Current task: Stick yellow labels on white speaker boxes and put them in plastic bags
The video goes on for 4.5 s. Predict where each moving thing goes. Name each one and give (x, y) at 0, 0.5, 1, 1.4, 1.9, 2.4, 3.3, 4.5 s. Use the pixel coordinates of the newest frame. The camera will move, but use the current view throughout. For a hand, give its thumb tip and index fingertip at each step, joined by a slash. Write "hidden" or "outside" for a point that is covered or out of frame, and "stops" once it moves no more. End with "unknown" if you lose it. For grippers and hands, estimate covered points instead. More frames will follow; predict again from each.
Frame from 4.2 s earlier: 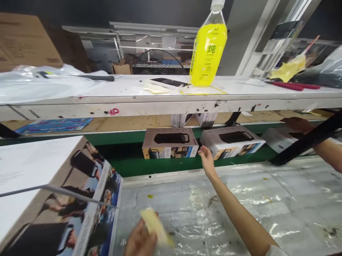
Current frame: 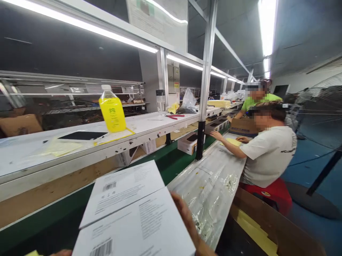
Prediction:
yellow label sheet: hidden (90, 191) (88, 188) (84, 187) (63, 192) (36, 239) (32, 217) (56, 201)

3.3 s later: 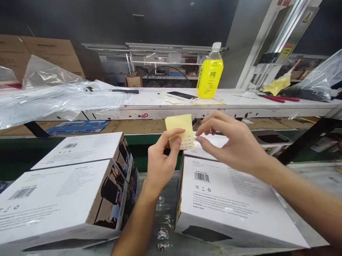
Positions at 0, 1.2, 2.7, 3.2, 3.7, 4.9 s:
yellow label sheet: (180, 132) (198, 129) (170, 162) (166, 168) hidden (68, 54)
black-handled hammer: (119, 90) (119, 90) (119, 90) (119, 90) (112, 90) (123, 94)
left hand: (180, 140)/(184, 134) (200, 140)/(209, 136) (160, 179)/(164, 156) (161, 171)/(155, 161) unknown
right hand: (201, 134)/(200, 135) (213, 138)/(208, 139) (191, 203)/(194, 196) (155, 123)/(159, 125) (121, 96)/(123, 90) (126, 96)/(131, 93)

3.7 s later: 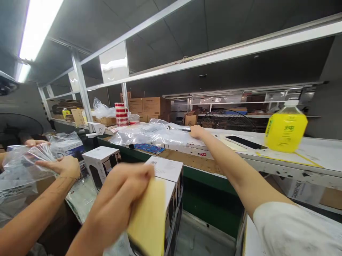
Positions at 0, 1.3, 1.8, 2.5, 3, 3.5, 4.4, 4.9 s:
yellow label sheet: (149, 215) (172, 114) outside hidden hidden outside outside outside
clear plastic bag: (147, 132) (164, 125) (168, 154) hidden hidden hidden hidden hidden
black-handled hammer: (183, 129) (191, 134) (194, 137) (199, 141) stops
left hand: (151, 162)/(150, 193) (173, 107)/(175, 109) outside unknown
right hand: (187, 133)/(189, 130) (193, 136)/(196, 133) (290, 130)/(272, 130) unknown

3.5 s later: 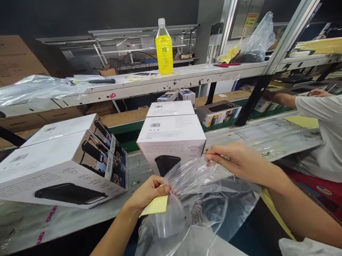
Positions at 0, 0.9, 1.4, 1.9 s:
yellow label sheet: (156, 206) (118, 194) (156, 203) (115, 210)
clear plastic bag: (198, 210) (192, 210) (194, 218) (193, 212)
left hand: (170, 187)/(171, 196) (132, 181)/(142, 178) (168, 207)/(165, 176) (136, 165)/(137, 164)
right hand: (207, 158)/(209, 164) (208, 151)/(215, 160) (201, 155)/(210, 164) (239, 162)/(239, 169)

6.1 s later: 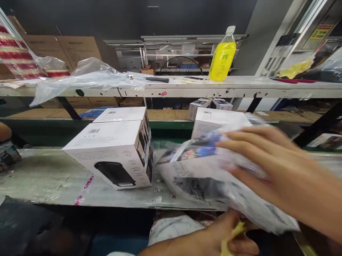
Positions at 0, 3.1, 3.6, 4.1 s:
yellow label sheet: (233, 238) (108, 69) (129, 63) (179, 178)
white speaker box: (219, 174) (91, 128) stops
clear plastic bag: (214, 178) (106, 139) stops
clear plastic bag: (88, 82) (91, 57) outside (203, 137)
black-handled hammer: (152, 79) (151, 59) (154, 77) (154, 77)
left hand: (247, 205)/(251, 231) (119, 57)/(118, 61) (132, 32)/(132, 40) (227, 187)/(219, 106)
right hand: (229, 170)/(216, 151) (154, 72)/(157, 72) (142, 33)/(144, 58) (244, 126)/(236, 133)

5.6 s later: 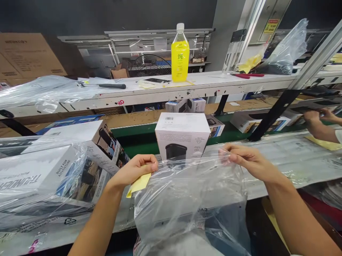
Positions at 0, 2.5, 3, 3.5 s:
white speaker box: (183, 136) (183, 136) (183, 136) (184, 146)
clear plastic bag: (190, 206) (145, 154) (151, 134) (156, 120)
right hand: (227, 159)/(227, 167) (205, 118)/(208, 123) unknown

